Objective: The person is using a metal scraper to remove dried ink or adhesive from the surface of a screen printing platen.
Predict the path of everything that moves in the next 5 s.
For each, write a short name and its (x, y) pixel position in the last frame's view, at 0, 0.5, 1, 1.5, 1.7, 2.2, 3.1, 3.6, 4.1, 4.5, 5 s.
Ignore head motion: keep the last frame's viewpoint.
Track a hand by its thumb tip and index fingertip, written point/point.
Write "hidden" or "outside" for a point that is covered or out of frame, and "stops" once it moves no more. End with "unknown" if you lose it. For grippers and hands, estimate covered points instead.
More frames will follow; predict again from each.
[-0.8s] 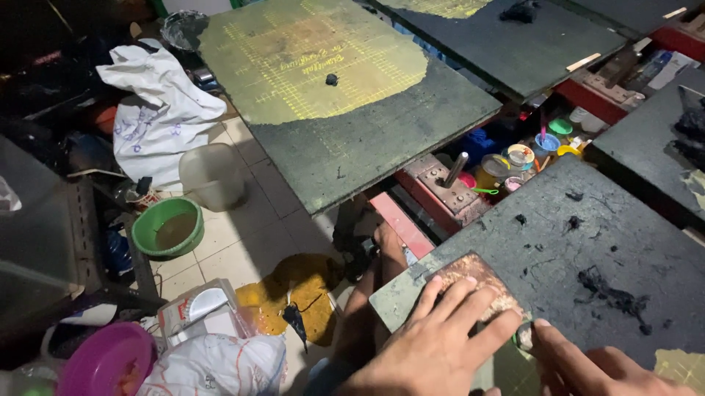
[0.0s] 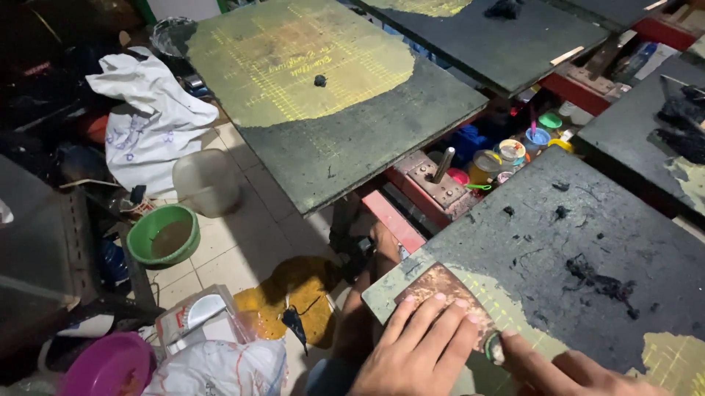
rusty metal scraper with paint-crusted handle: (476, 330) (460, 337) (459, 350) (507, 334) (507, 327) (519, 230) (475, 201) (467, 195) (461, 193) stops
left hand: (469, 350)/(472, 326) (474, 377)/(461, 327) (462, 351)/(463, 335) (503, 361)/(502, 332) (504, 351)/(501, 330) (477, 244)/(483, 238) (427, 238)/(433, 234) (421, 242)/(429, 236) (416, 238)/(425, 235) stops
right hand: (531, 393)/(502, 339) outside/(490, 344) outside/(492, 358) (549, 391)/(536, 327) outside/(532, 339) (569, 195)/(530, 185) (492, 118)/(483, 136) (468, 126)/(476, 135) (460, 121)/(467, 128) (453, 123)/(460, 126) (450, 122)/(457, 126)

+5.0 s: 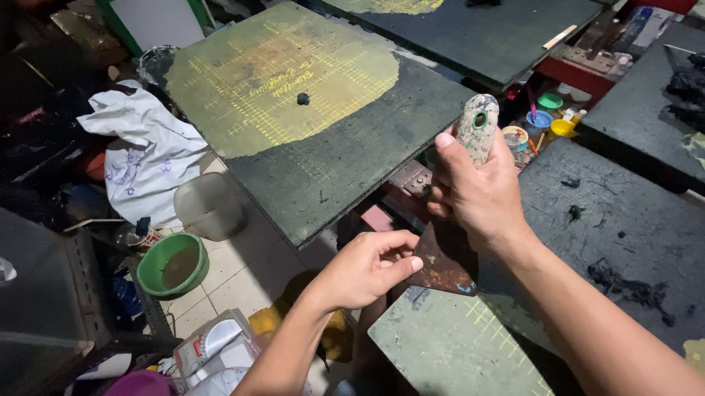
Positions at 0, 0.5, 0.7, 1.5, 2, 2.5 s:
rusty metal scraper with paint-crusted handle: (456, 209) (453, 208) (453, 211) (464, 209) (466, 206) (474, 215)
left hand: (414, 262)/(426, 255) (414, 261)/(426, 255) (416, 262)/(427, 255) (421, 265)/(431, 261) (427, 261)/(437, 255) (433, 264)/(430, 264)
right hand: (440, 136)/(448, 138) (440, 135)/(448, 135) (440, 135)/(450, 136) (446, 131)/(458, 140) (459, 121)/(468, 133) (459, 137)/(478, 147)

